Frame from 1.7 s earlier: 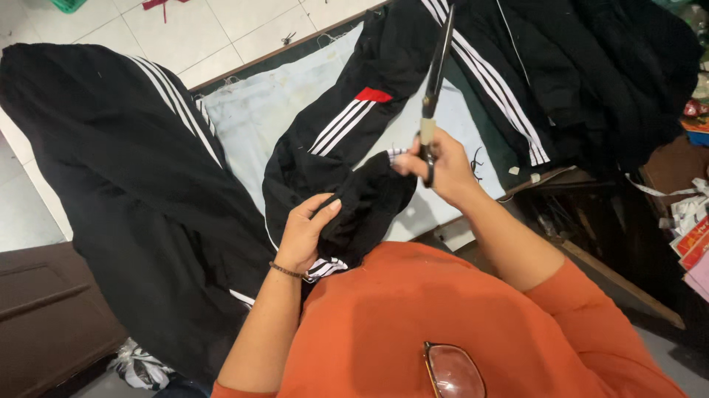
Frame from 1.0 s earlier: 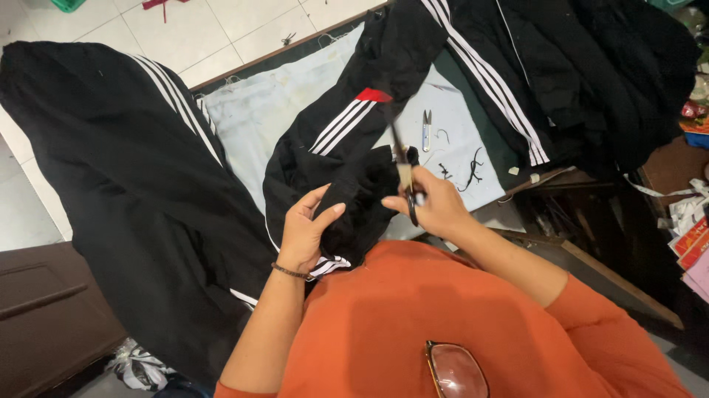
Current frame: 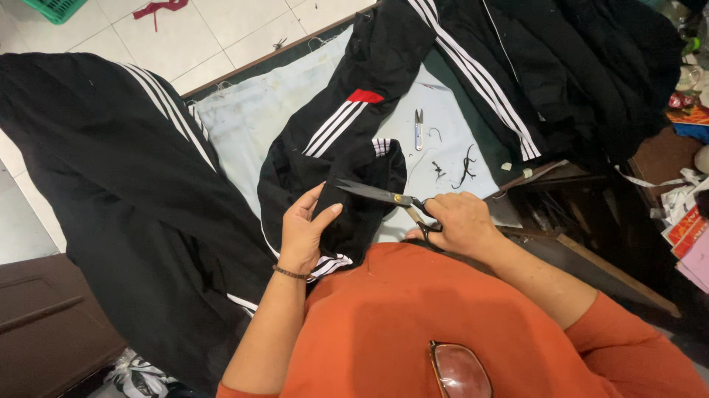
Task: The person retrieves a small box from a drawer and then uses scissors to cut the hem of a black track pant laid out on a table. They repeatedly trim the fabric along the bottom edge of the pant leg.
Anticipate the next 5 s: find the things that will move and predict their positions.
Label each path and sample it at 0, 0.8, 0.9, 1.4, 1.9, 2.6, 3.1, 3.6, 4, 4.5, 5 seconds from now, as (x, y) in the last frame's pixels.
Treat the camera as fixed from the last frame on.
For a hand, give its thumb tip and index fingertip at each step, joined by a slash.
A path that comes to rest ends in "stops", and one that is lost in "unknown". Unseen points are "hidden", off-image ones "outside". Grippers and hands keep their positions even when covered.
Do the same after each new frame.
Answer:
large black-handled tailor's scissors: (400, 201) (387, 173) (391, 173) (508, 102) (432, 144) (452, 146) (461, 142) (459, 198) (450, 200) (451, 203) (457, 156)
black track pants with white stripes and red patch: (326, 168) (330, 169) (331, 166) (353, 163) (352, 168) (353, 163) (351, 163) (349, 167) (350, 166) (349, 166) (355, 164)
left hand: (339, 205)/(328, 183) (361, 190)/(363, 154) (364, 180)/(382, 159) (395, 201)/(396, 182) (407, 207)/(407, 191) (404, 187)/(402, 181) (406, 183)/(405, 179) (381, 178)/(382, 175) (392, 178)/(391, 174) (390, 178)/(392, 174) (420, 188)/(417, 181)
right hand: (411, 235)/(437, 217) (381, 219)/(390, 204) (390, 224)/(399, 210) (476, 153)/(486, 141) (409, 192)/(423, 174) (422, 189)/(436, 179) (427, 182)/(441, 175) (449, 235)/(477, 223) (447, 238)/(473, 225) (458, 233)/(479, 225) (424, 197)/(440, 187)

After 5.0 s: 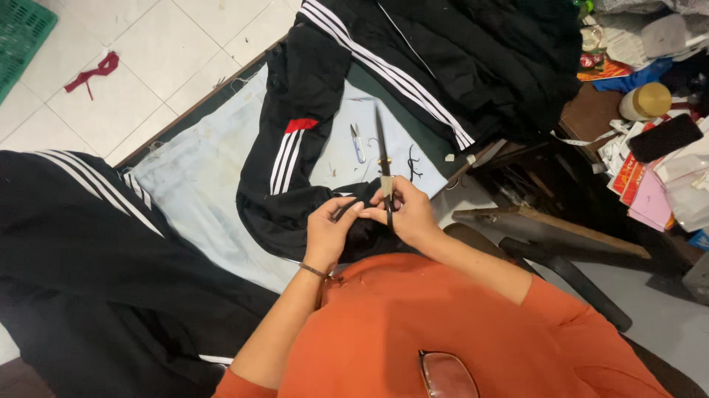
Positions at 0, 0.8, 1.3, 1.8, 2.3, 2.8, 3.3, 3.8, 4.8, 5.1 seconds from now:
large black-handled tailor's scissors: (384, 167) (390, 169) (404, 197) (390, 198) (368, 185) (412, 152) (371, 222) (376, 225) (353, 72) (336, 58)
left hand: (360, 205)/(356, 198) (358, 205)/(356, 201) (346, 204)/(346, 200) (340, 208)/(342, 201) (353, 237)/(352, 219) (315, 250)/(315, 238) (293, 216)/(293, 201) (297, 206)/(293, 208) (321, 236)/(326, 225) (287, 234)/(292, 225)
right hand: (363, 214)/(377, 200) (373, 211)/(384, 199) (399, 235)/(423, 221) (374, 219)/(389, 210) (375, 226)/(384, 207) (402, 199)/(409, 182) (357, 252)/(376, 237) (365, 259)/(379, 243) (327, 103)/(346, 102) (318, 98)/(327, 89)

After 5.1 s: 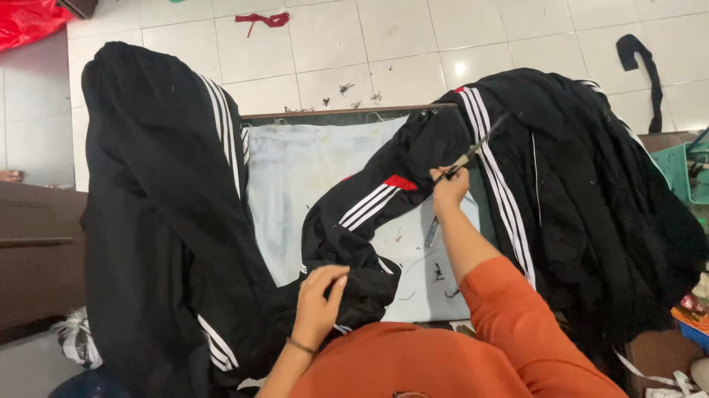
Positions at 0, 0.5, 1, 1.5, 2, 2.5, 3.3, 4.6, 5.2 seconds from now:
large black-handled tailor's scissors: (471, 153) (395, 271) (442, 214) (449, 228) (452, 244) (429, 262) (490, 240) (460, 325) (457, 325)
black track pants with white stripes and red patch: (349, 234) (358, 231) (362, 236) (366, 239) (366, 253) (367, 258) (372, 257) (379, 245) (377, 244)
left hand: (343, 278)/(350, 271) (352, 239)/(341, 218) (383, 248)/(362, 225) (352, 248)/(355, 238) (341, 260)/(344, 267) (372, 270)/(373, 267) (381, 254)/(388, 250) (425, 283)/(429, 263) (423, 287)/(428, 270)
right hand: (432, 170)/(445, 170) (377, 287)/(391, 287) (410, 237)/(422, 232) (403, 255)/(416, 251) (423, 280)/(428, 280) (404, 313)/(414, 295) (443, 275)/(473, 262) (441, 361)/(471, 367) (437, 359)/(466, 365)

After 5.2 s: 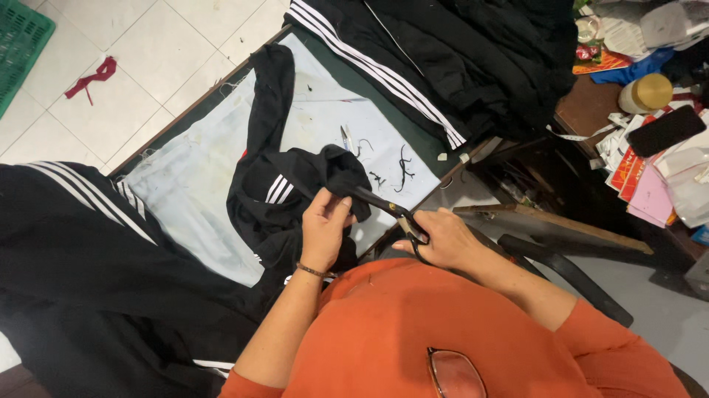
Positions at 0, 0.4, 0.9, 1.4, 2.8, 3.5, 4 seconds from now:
large black-handled tailor's scissors: (394, 210) (404, 201) (384, 145) (394, 158) (372, 238) (388, 255) (378, 210)
black track pants with white stripes and red patch: (282, 195) (282, 193) (284, 195) (279, 195) (282, 220) (286, 216) (280, 213)
left hand: (347, 201)/(343, 184) (346, 203)/(343, 187) (347, 219)/(349, 195) (333, 207)/(329, 192) (322, 256)/(324, 258) (318, 254)/(320, 256) (349, 267)/(338, 239)
right hand: (396, 248)/(423, 236) (391, 232)/(407, 231) (352, 190)/(367, 181) (375, 192)/(390, 183) (372, 275)/(389, 257) (416, 279)/(420, 267) (362, 242)/(374, 230)

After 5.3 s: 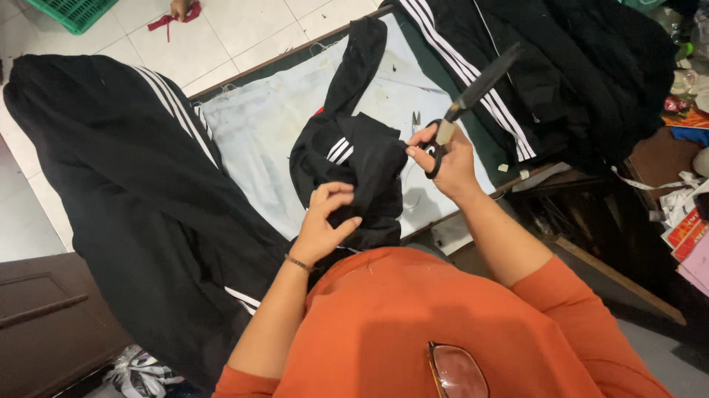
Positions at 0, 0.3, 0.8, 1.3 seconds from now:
large black-handled tailor's scissors: (454, 112) (422, 111) (437, 191) (446, 190)
black track pants with white stripes and red patch: (347, 166) (346, 168) (352, 159) (360, 159)
left hand: (361, 219)/(357, 200) (360, 177)/(362, 174) (385, 162)/(386, 149) (406, 158)/(404, 145)
right hand: (405, 150)/(423, 140) (391, 152)/(408, 139) (424, 232)/(453, 219) (432, 228)/(461, 222)

